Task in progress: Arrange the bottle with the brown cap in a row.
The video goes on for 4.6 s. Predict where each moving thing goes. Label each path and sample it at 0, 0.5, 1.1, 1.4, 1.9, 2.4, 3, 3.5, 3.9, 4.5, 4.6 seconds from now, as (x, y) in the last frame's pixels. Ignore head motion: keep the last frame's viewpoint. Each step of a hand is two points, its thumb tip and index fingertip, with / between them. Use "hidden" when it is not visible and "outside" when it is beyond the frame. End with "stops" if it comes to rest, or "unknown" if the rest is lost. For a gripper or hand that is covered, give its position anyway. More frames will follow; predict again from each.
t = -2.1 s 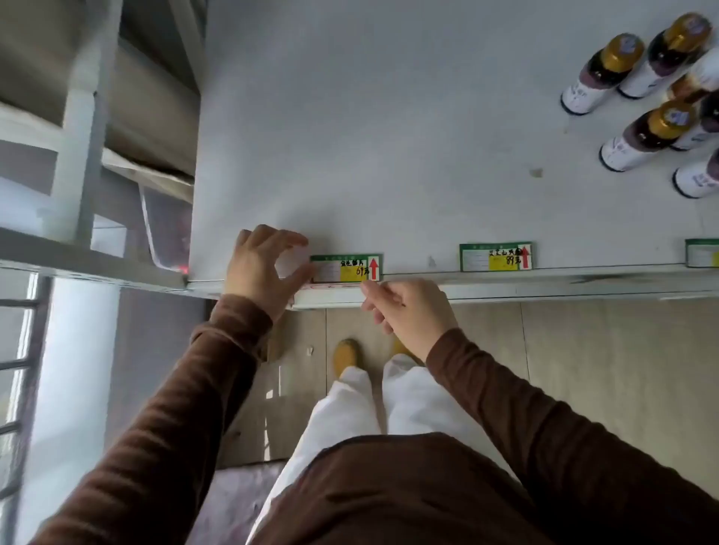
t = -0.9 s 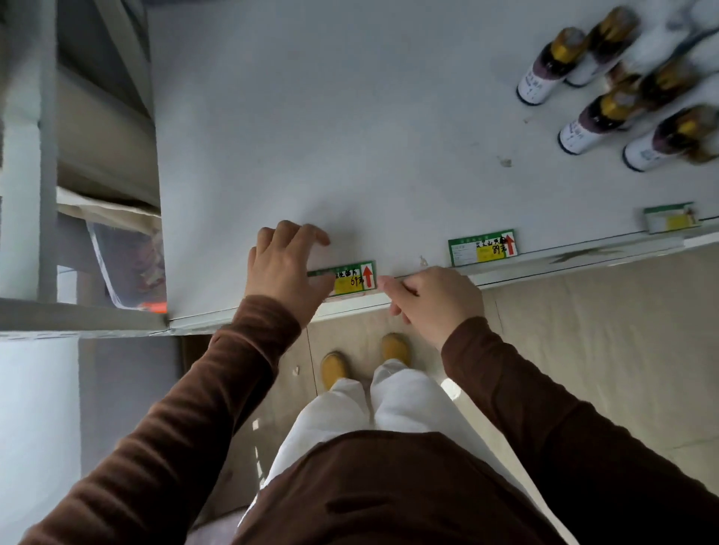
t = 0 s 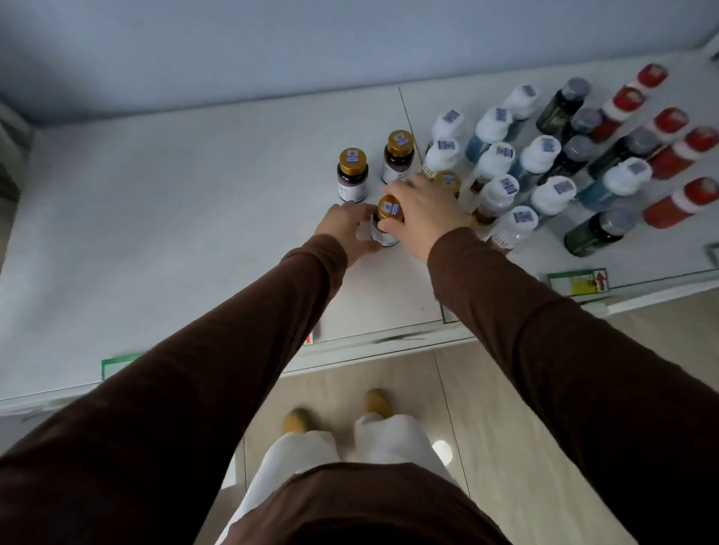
dark bottle with brown cap: (388, 220) (358, 206) (132, 265) (100, 317) (107, 329) stops
dark bottle with brown cap: (352, 175) (352, 175) (352, 175) (352, 175) (352, 175) (352, 175) (352, 175) (353, 168) (344, 151) (200, 197) (161, 217)
left hand: (379, 246)/(376, 217) (348, 238)/(340, 214) (147, 302)/(136, 269) (71, 322)/(76, 286) (83, 317)/(84, 284) (148, 258)/(153, 228) (336, 206)/(327, 180) (361, 194)/(350, 184) (346, 183)/(336, 165) (180, 230)/(187, 194) (132, 237)/(139, 204)
right hand: (385, 218)/(392, 190) (372, 194)/(357, 168) (123, 265)/(123, 227) (91, 323)/(92, 288) (100, 339)/(99, 301) (222, 258)/(234, 237) (375, 173)/(378, 148) (345, 162)/(351, 143) (360, 132)/(339, 111) (190, 191)/(191, 166) (148, 215)/(151, 187)

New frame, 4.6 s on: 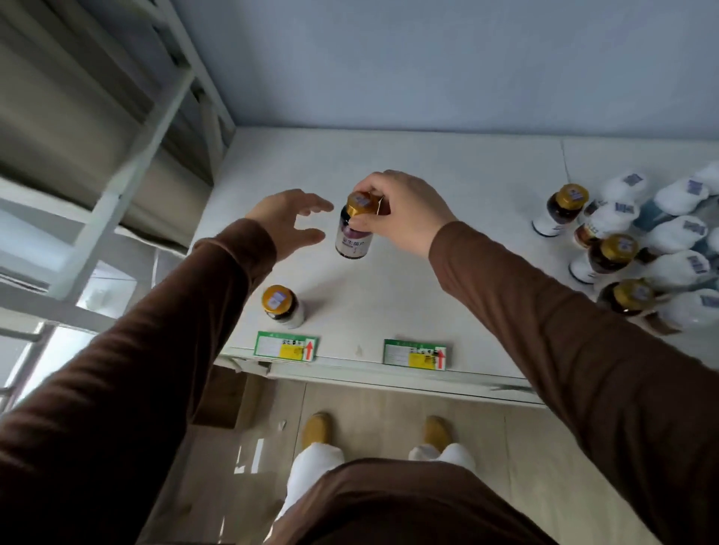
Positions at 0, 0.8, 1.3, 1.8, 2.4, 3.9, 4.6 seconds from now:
dark bottle with brown cap: (356, 225) (291, 263) stops
dark bottle with brown cap: (561, 210) (561, 210) (561, 210) (561, 210) (561, 210) (428, 182) (301, 222)
left hand: (319, 235)/(329, 209) (260, 255)/(265, 235) (324, 217)/(330, 195) (502, 242)/(502, 219) (533, 238)/(521, 215) (398, 211)/(404, 181) (271, 218)/(274, 205)
right hand: (351, 222)/(356, 199) (281, 271)/(290, 245) (369, 234)/(377, 228) (572, 243)/(569, 235) (602, 204)/(593, 179) (427, 168)/(432, 155) (290, 223)/(303, 204)

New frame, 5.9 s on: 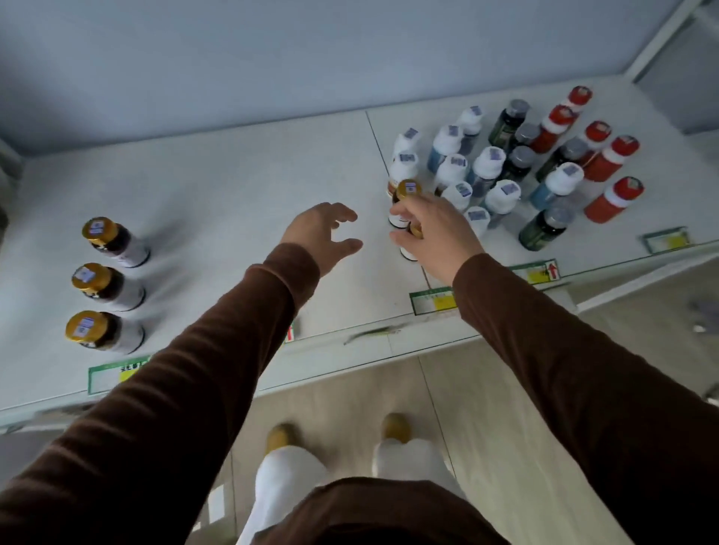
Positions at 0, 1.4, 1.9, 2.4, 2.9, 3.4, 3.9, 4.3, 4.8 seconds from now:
dark bottle with brown cap: (410, 242) (353, 193) (174, 185) (121, 195) (117, 202) stops
dark bottle with brown cap: (404, 200) (404, 200) (404, 200) (404, 200) (404, 200) (404, 200) (404, 200) (405, 204) (407, 181)
left hand: (359, 243)/(353, 222) (366, 222)/(350, 197) (123, 198)/(122, 172) (82, 204)/(82, 188) (82, 204)/(82, 187) (155, 183)/(157, 162) (357, 223)/(352, 201) (402, 225)/(386, 202) (400, 191)/(405, 193)
right hand: (394, 233)/(394, 215) (354, 180)/(351, 158) (158, 180)/(160, 156) (103, 196)/(107, 173) (98, 206)/(102, 173) (195, 194)/(204, 176) (408, 206)/(404, 191) (410, 203)/(404, 177) (411, 142)/(414, 152)

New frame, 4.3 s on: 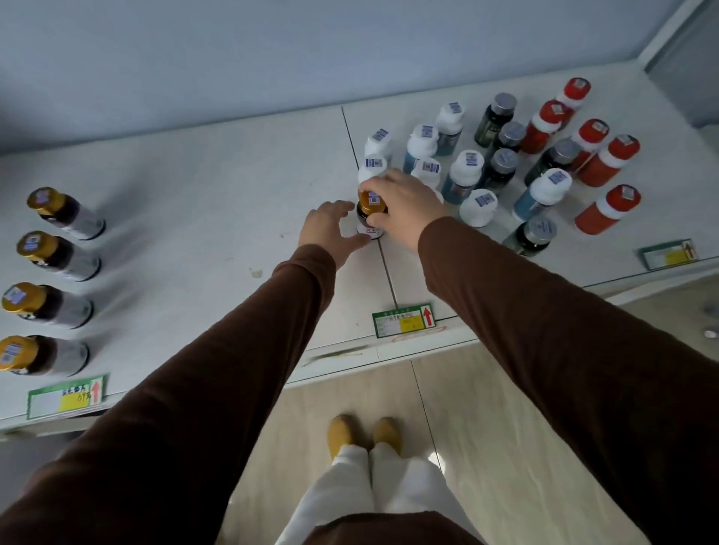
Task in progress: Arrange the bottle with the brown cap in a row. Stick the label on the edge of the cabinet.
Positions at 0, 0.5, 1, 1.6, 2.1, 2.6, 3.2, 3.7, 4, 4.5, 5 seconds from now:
dark bottle with brown cap: (371, 214) (366, 192) (295, 172) (68, 153) (70, 169) stops
left hand: (368, 237)/(353, 210) (356, 204)/(366, 204) (294, 197)/(292, 179) (14, 163)/(15, 146) (24, 183)/(21, 171) outside (197, 215)/(196, 192) (290, 293)/(290, 272) (204, 362)/(200, 341) (196, 366)/(182, 349) (196, 364)/(182, 348)
right hand: (372, 215)/(367, 185) (364, 150)/(372, 160) (288, 145)/(292, 137) (38, 143)/(49, 124) (43, 168)/(54, 144) (48, 167)/(63, 142) (244, 219)/(251, 213) (346, 282)/(345, 272) (272, 357)/(282, 373) (233, 356)/(229, 398) (236, 356)/(231, 396)

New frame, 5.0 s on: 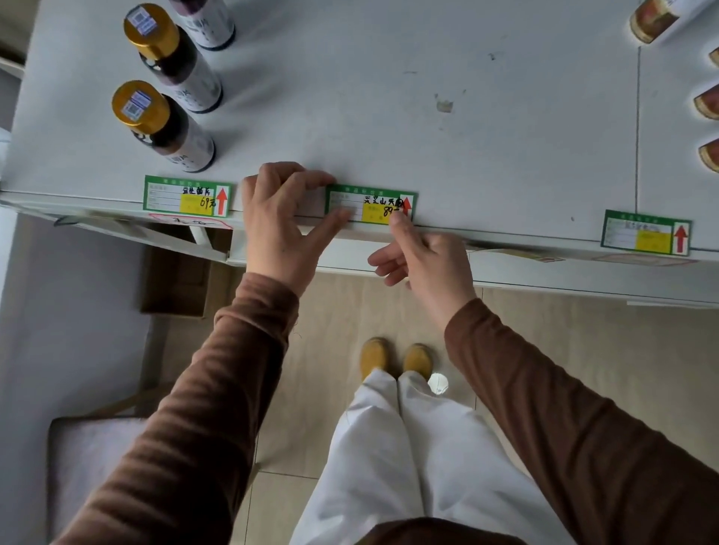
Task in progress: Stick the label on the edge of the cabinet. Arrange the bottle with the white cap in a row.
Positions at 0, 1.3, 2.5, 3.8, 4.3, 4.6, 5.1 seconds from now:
white-capped bottle with brown label: (710, 155) outside outside (374, 123) stops
white-capped bottle with brown label: (707, 101) (707, 101) (707, 101) (707, 101) (707, 101) (707, 101) outside
left hand: (347, 205)/(330, 180) outside (699, 97)/(694, 30) (363, 51)/(375, 17) (656, 35)/outside (716, 106)/(709, 53) outside
right hand: (400, 211)/(374, 260) outside outside (404, 61)/(417, 35) outside outside outside

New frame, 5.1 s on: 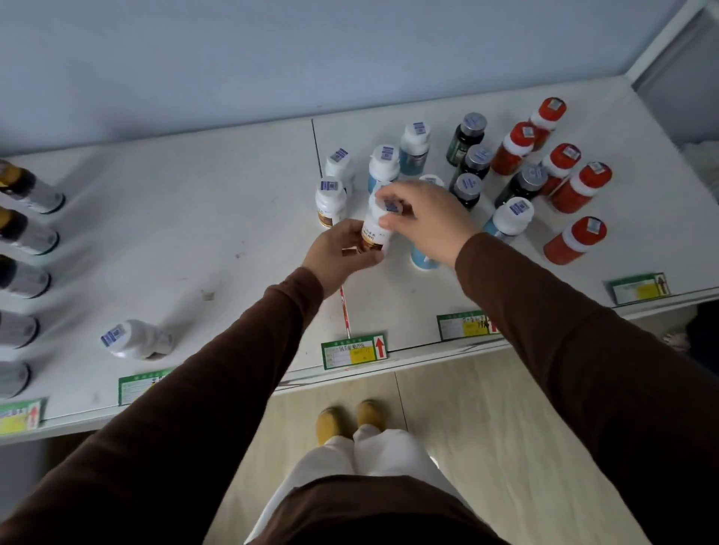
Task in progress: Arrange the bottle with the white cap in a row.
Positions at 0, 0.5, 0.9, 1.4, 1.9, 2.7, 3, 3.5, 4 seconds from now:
white-capped bottle with brown label: (379, 222) (327, 200) (236, 208) (132, 276) (128, 292) stops
white-capped bottle with brown label: (330, 202) (330, 202) (330, 202) (330, 202) (330, 202) (330, 202) (327, 200) (312, 185) (274, 169)
left hand: (381, 258)/(374, 239) (316, 216)/(336, 211) (245, 247)/(233, 217) (99, 273)/(103, 249) (100, 282)/(107, 261) (294, 234)/(289, 203) (334, 226)/(320, 214) (293, 190)/(316, 196) (286, 205)/(270, 177)
right hand: (381, 220)/(380, 199) (314, 155)/(325, 158) (229, 198)/(230, 177) (127, 283)/(123, 255) (121, 304)/(119, 274) (333, 190)/(330, 168) (332, 203)/(320, 177) (303, 139)/(322, 153) (284, 147)/(271, 124)

